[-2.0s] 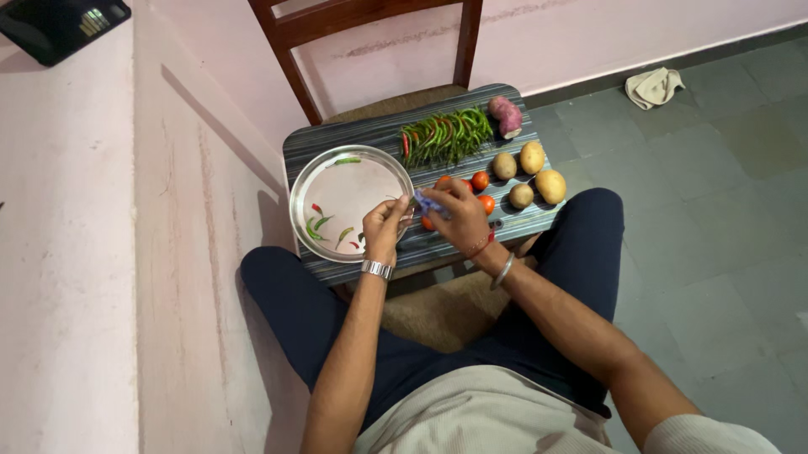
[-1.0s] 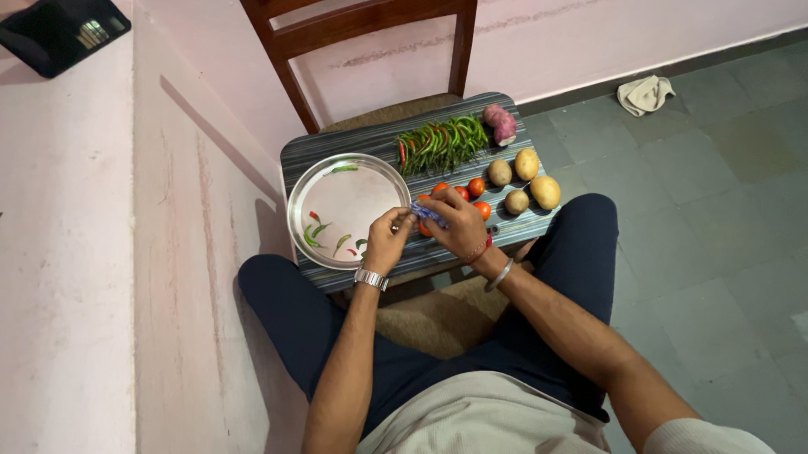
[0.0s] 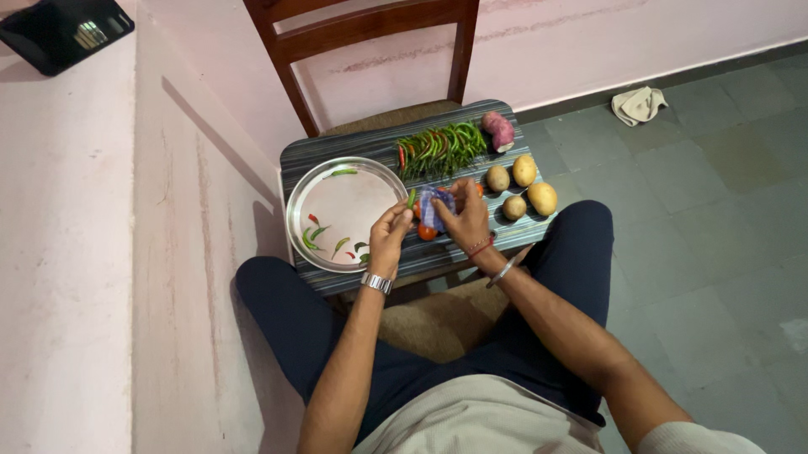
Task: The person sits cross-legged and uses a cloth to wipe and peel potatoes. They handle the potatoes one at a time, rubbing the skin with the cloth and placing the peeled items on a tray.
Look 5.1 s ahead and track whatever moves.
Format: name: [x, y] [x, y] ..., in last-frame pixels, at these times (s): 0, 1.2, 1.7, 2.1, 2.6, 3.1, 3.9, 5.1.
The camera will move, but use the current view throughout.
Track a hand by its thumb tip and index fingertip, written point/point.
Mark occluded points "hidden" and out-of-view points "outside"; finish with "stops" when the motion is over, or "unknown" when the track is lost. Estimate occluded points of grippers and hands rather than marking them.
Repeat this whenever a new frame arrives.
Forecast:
blue checkered cloth: [434, 207] [408, 224] [408, 225] [410, 226] [410, 228] [418, 223] [427, 220] [435, 205]
green chili: [412, 199] [465, 129] [460, 129] hidden hidden hidden hidden hidden
green chili: [343, 173] [343, 173] [343, 173] [343, 173] [343, 173] [343, 173] [343, 173] [414, 211]
left hand: [407, 213]/[411, 204] [414, 222]/[410, 213] [412, 223]/[411, 214] [414, 223]/[412, 215] [414, 223]/[412, 217] [417, 216]/[419, 210] [339, 195]/[331, 170] [414, 223]/[414, 210]
right hand: [437, 201]/[451, 192] [458, 139]/[458, 135] [447, 134]/[459, 131] [456, 190]/[452, 167] [450, 218]/[445, 195] [430, 221]/[429, 199] [424, 223]/[424, 207] [436, 211]/[431, 192]

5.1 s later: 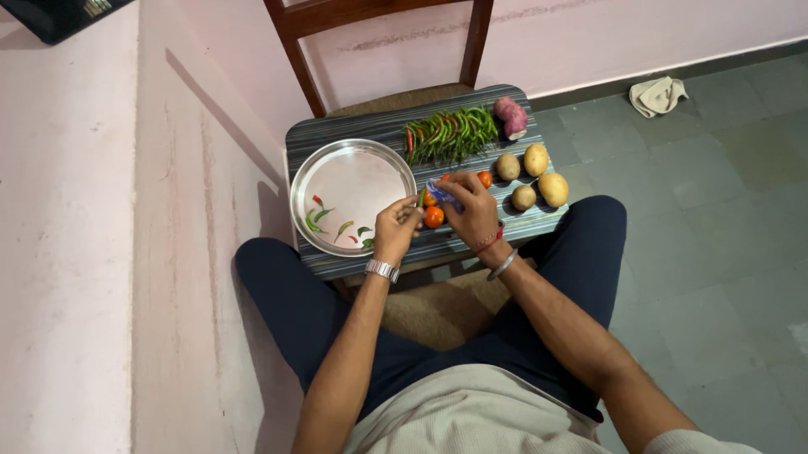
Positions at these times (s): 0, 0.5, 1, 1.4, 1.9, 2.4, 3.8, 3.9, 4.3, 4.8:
blue checkered cloth: [442, 194] [426, 208] [427, 209] [450, 189] [428, 208] [414, 201] [449, 195] [444, 202] [446, 196] [439, 211]
left hand: [420, 212]/[420, 199] [419, 213]/[426, 211] [412, 205]/[424, 203] [418, 206]/[426, 202] [414, 205]/[420, 210] [400, 198]/[405, 204] [414, 206]/[419, 193] [411, 206]/[417, 191] [416, 210]/[423, 195] [420, 208]/[425, 206]
right hand: [443, 200]/[438, 181] [433, 213]/[423, 196] [430, 217]/[423, 199] [448, 195]/[446, 177] [440, 208]/[429, 186] [447, 207]/[441, 178] [446, 202]/[445, 181] [441, 207]/[440, 187] [443, 201]/[443, 181] [437, 210]/[433, 195]

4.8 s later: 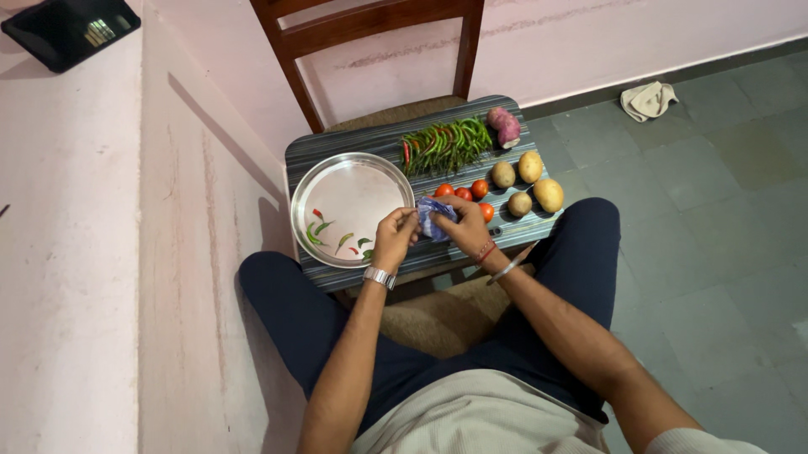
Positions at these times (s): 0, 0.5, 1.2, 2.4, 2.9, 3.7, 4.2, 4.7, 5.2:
green chili: [417, 209] [408, 170] [408, 150] hidden hidden hidden hidden hidden hidden
left hand: [416, 215]/[421, 214] [408, 183]/[403, 185] [406, 148]/[402, 155] [379, 237]/[388, 226] [375, 239]/[383, 229] [381, 235]/[381, 221] [370, 230]/[377, 215] [379, 234]/[378, 227] [381, 230]/[380, 222]

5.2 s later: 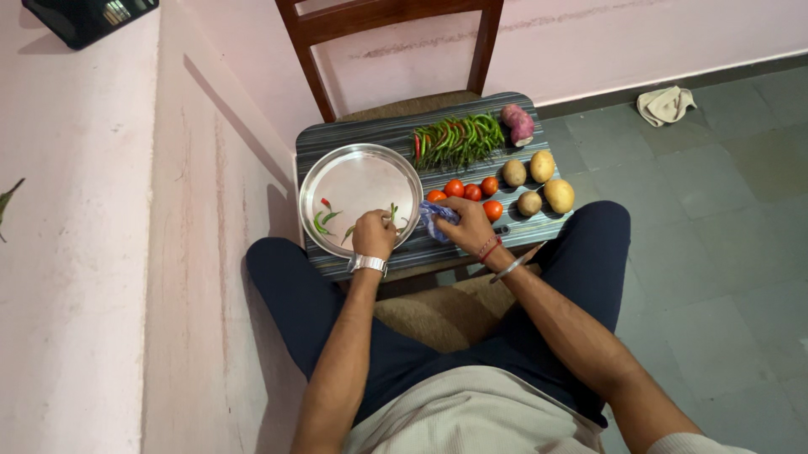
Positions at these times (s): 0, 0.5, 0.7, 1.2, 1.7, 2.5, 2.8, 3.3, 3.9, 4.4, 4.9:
blue checkered cloth: [436, 218] [431, 215] [443, 202] [428, 218] [426, 223] [438, 212] [448, 204] [438, 212] [424, 221] [435, 211] [438, 207]
green chili: [391, 214] [415, 211] [425, 210] [423, 206] [422, 202] [419, 207] [418, 210] [417, 214] [425, 201] [419, 211] [418, 204]
left hand: [389, 222]/[388, 214] [421, 225]/[424, 209] [421, 225]/[423, 207] [418, 226]/[426, 218] [413, 225]/[421, 204] [424, 236]/[420, 201] [415, 221]/[420, 189] [423, 222]/[420, 202] [413, 216]/[421, 202] [422, 217]/[423, 207] [410, 213]/[420, 206]
right hand: [436, 217]/[435, 205] [429, 220]/[425, 202] [440, 209]/[439, 188] [427, 221]/[423, 202] [426, 227]/[418, 207] [441, 212]/[435, 191] [448, 206]/[445, 189] [439, 215]/[434, 198] [426, 226]/[419, 206] [432, 218]/[430, 196] [436, 212]/[434, 191]

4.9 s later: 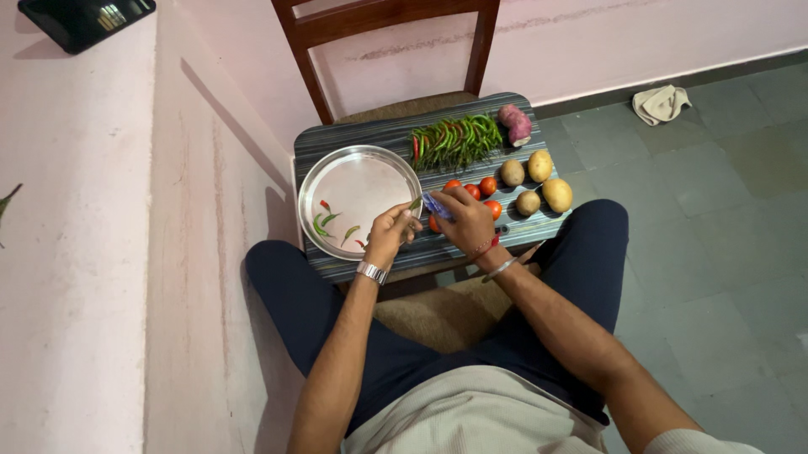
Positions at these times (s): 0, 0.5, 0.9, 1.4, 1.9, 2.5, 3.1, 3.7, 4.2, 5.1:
blue checkered cloth: [436, 207] [434, 205] [425, 216] [437, 217] [432, 228] [420, 218] [420, 218] [432, 216] [438, 204] [433, 206]
green chili: [415, 204] [417, 210] [422, 215] [429, 222] [427, 214] [457, 118] hidden hidden hidden hidden
yellowish green chili: [350, 232] [350, 232] [350, 232] [350, 232] [350, 232] [350, 232] [350, 232] [350, 232] [355, 225] [418, 209]
left hand: [408, 213]/[417, 206] [410, 214]/[419, 206] [411, 214]/[420, 213] [422, 218]/[429, 212] [426, 218]/[429, 217] [414, 209]/[418, 209] [412, 214]/[420, 210] [418, 213]/[418, 209] [351, 228]/[348, 226] [413, 214]/[417, 208]
right hand: [434, 211]/[431, 191] [433, 210]/[429, 191] [423, 219]/[420, 202] [431, 206]/[440, 203] [428, 212]/[428, 204] [451, 119]/[460, 117] [436, 120]/[442, 120] [431, 219]/[431, 198] [439, 207]/[443, 191] [436, 211]/[430, 194]

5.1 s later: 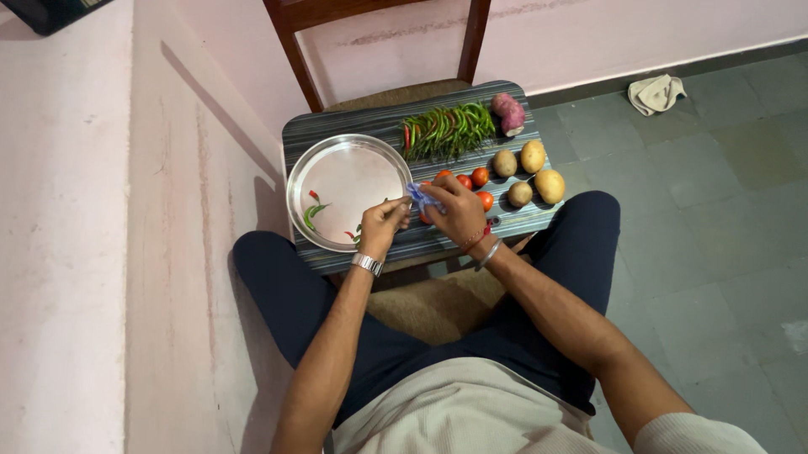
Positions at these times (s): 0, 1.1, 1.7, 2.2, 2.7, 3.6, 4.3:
blue checkered cloth: [424, 198] [418, 206] [415, 209] [431, 195] [423, 222] [417, 218] [420, 209]
right hand: [427, 204]/[421, 186] [418, 214]/[414, 195] [419, 217]/[410, 201] [435, 192]/[438, 176] [424, 200]/[420, 194] [471, 107]/[476, 106] [420, 202]/[422, 183]

